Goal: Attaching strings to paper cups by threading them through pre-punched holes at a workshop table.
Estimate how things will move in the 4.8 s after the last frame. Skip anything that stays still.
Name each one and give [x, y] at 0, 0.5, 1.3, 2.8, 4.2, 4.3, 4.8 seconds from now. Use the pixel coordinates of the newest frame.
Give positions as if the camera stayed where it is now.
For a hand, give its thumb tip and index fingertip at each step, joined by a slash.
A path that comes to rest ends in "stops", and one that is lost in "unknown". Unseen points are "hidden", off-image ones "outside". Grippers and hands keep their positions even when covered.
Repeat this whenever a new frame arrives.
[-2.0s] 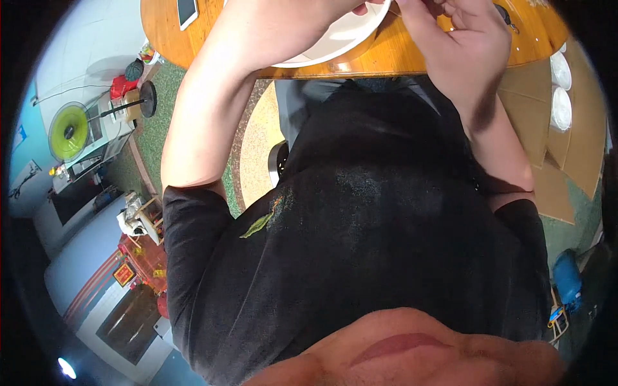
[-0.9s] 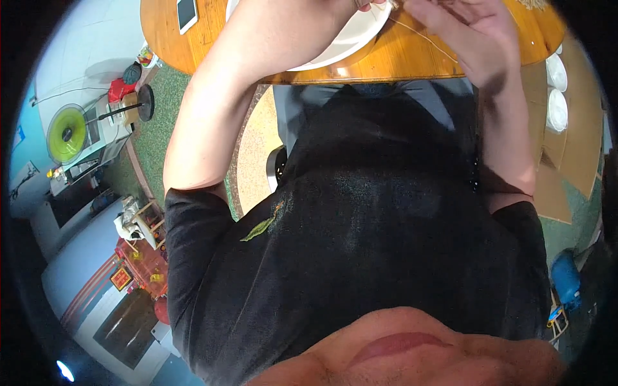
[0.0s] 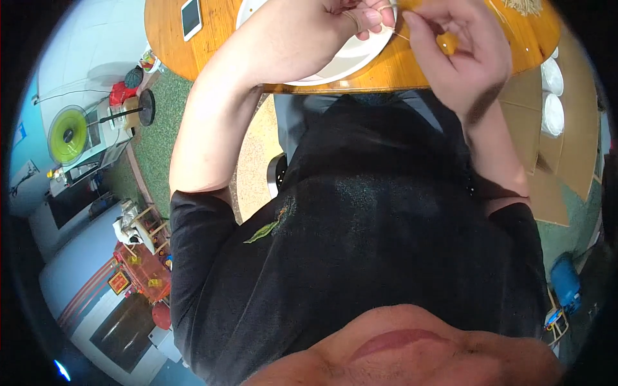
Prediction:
orange paper cup with white interior: [323, 34] [320, 22] [312, 17] [336, 52] [325, 36] [316, 32] [308, 35]
beige string: [394, 33] [390, 3] [389, 6] [405, 45] [410, 12] [407, 11] [386, 10]
left hand: [395, 28]/[400, 37] [381, 6]/[387, 8] outside/[385, 1] [382, 23]/[393, 4] [374, 9]/[373, 7] [372, 8]/[366, 1] [374, 14]/[364, 13]
right hand: [411, 17]/[429, 11] [398, 22]/[407, 19] [408, 19]/[399, 12] [399, 11]/[402, 12] [433, 12]/[427, 9] [432, 10]/[422, 10] outside

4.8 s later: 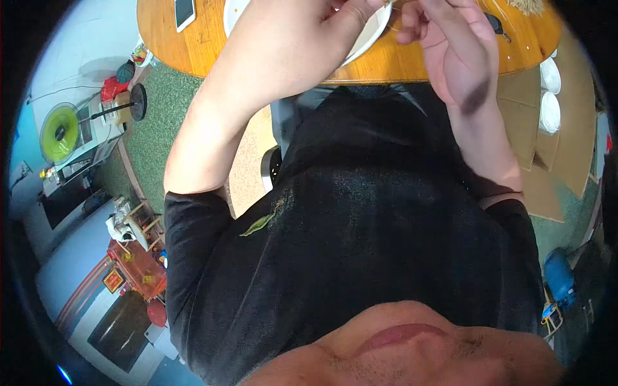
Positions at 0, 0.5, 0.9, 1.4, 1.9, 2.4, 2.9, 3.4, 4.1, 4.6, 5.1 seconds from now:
orange paper cup with white interior: [314, 24] [313, 19] [312, 8] [319, 9] [327, 9] [318, 14] [311, 9] [289, 2] [282, 8] [274, 12] [301, 33]
beige string: [391, 4] [394, 2] hidden hidden hidden hidden [414, 29] outside outside outside outside
left hand: [380, 7]/[370, 5] outside outside outside outside outside outside outside outside outside outside
right hand: outside outside outside outside [453, 22]/[459, 16] outside outside outside outside outside outside

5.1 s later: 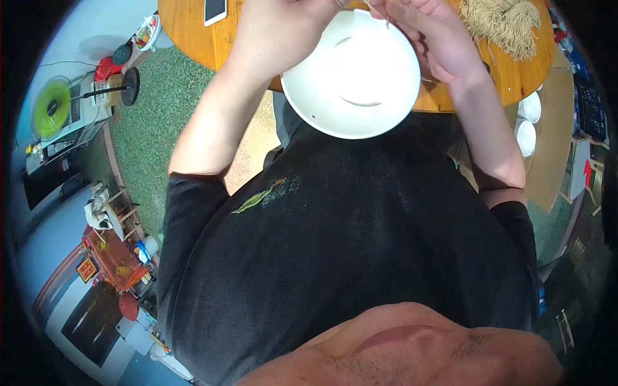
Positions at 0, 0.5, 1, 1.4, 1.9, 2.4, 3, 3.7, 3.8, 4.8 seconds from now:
orange paper cup with white interior: [351, 74] [350, 73] [362, 76] [351, 70] [386, 91] [379, 83] [387, 85] [394, 93] [394, 93] [401, 96]
beige string: [381, 14] [392, 21] [398, 17] [386, 15] [392, 13] [387, 24] [383, 19] [395, 28] [394, 29] [420, 29]
left hand: outside outside outside [380, 1]/outside [376, 2]/[377, 16] outside/[367, 3] [348, 1]/[356, 9] [365, 2]/[373, 5] [367, 4]/[374, 6] [410, 23]/[407, 10]
right hand: [389, 4]/[385, 10] [405, 9]/[402, 15] [409, 4]/[405, 8] [432, 10]/[423, 10] [387, 7]/[386, 8] [429, 13]/[430, 19] [373, 5]/[372, 12] [381, 15]/[388, 24] [381, 15]/[388, 25] [428, 12]/[417, 16]

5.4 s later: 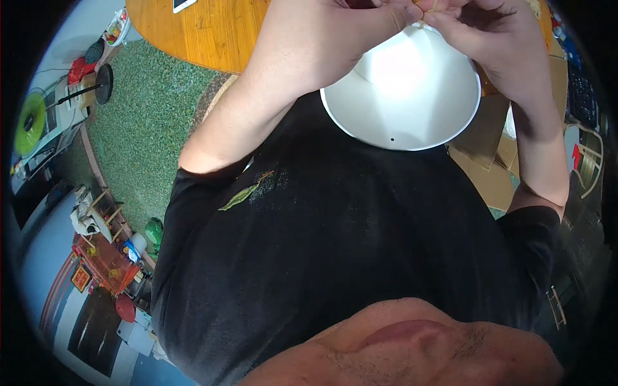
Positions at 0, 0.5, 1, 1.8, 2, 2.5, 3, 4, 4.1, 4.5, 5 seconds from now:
orange paper cup with white interior: [401, 87] [404, 93] [406, 97] [388, 67] [389, 65] [385, 61] [336, 41] [315, 16] [315, 15] outside [272, 1]
beige string: [426, 13] [463, 25] [467, 55] [415, 14] [417, 7] outside outside outside outside outside outside
left hand: [412, 12]/outside [404, 18]/[403, 2] [418, 29]/[421, 25] [354, 10]/[356, 13] [346, 10]/[353, 10] outside outside outside outside outside outside
right hand: [436, 18]/[446, 22] [433, 39]/[442, 29] [447, 43]/[438, 28] [435, 24]/[449, 30] [438, 26]/[445, 26] outside [416, 7]/outside [507, 55]/[479, 58] [512, 57]/[485, 60] [480, 100]/[471, 102] [471, 52]/[441, 42]

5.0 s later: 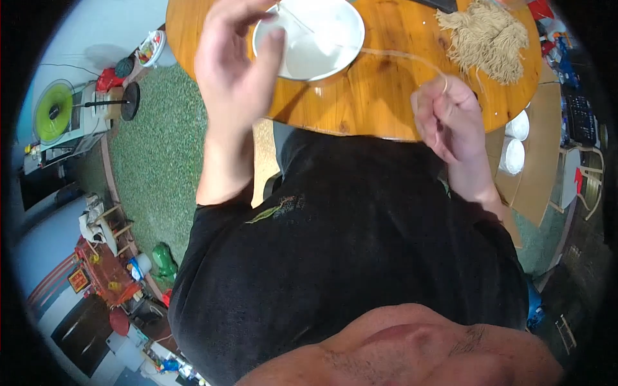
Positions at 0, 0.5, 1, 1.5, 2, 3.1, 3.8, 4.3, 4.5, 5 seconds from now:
orange paper cup with white interior: [309, 39] [309, 39] [309, 39] [309, 39] [309, 39] [309, 39] [309, 39] [309, 39] [309, 39] [312, 73]
beige string: [391, 53] [378, 63] [372, 57] [383, 70] [389, 85] [356, 87] [346, 84] [352, 85] [353, 84] [354, 74]
left hand: [287, 34]/outside [365, 112]/[365, 102] [367, 107]/[363, 94] [372, 111]/[372, 97] [372, 114]/[379, 111] [354, 119]/[356, 110] [348, 114]/[351, 112] [341, 105]/[345, 99] [341, 105]/[345, 98] [317, 63]/[320, 50]
right hand: [443, 102]/[420, 98] [385, 92]/[365, 83] [392, 72]/[365, 61] [398, 85]/[365, 69] [393, 107]/[365, 86] [363, 111]/[362, 103] [365, 111]/[357, 112] [356, 117]/[351, 104] [356, 113]/[352, 100] [362, 81]/[362, 84]

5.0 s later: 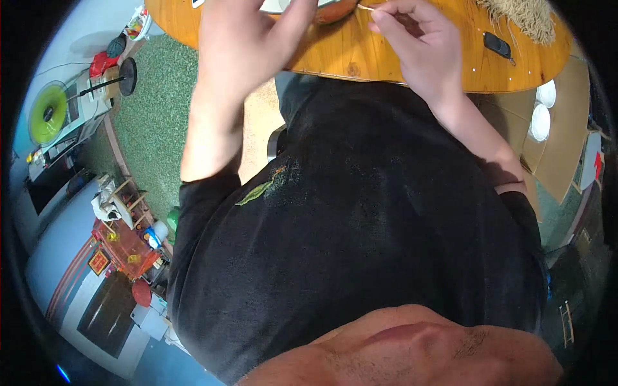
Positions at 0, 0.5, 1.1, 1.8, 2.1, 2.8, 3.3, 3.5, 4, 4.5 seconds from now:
orange paper cup with white interior: [309, 7] [321, 7] [316, 8] [313, 17] [309, 18] [318, 18] [345, 17] [349, 45] [353, 45] [359, 49]
beige string: [367, 8] hidden hidden [365, 7] [352, 7] [354, 8] [385, 12] [385, 24] [383, 27] [392, 40]
left hand: outside outside outside outside outside [333, 5]/[339, 1] [399, 38]/outside [389, 37]/[385, 18] [383, 38]/[380, 27] [396, 51]/[390, 42]
right hand: [378, 16]/[378, 21] [361, 7]/[365, 14] [358, 6]/[361, 12] [353, 8]/[357, 12] [354, 10]/[360, 13] [359, 15]/[365, 19] [393, 25]/[398, 23] [423, 43]/[433, 40] [421, 55]/[440, 43] [401, 49]/[407, 38]

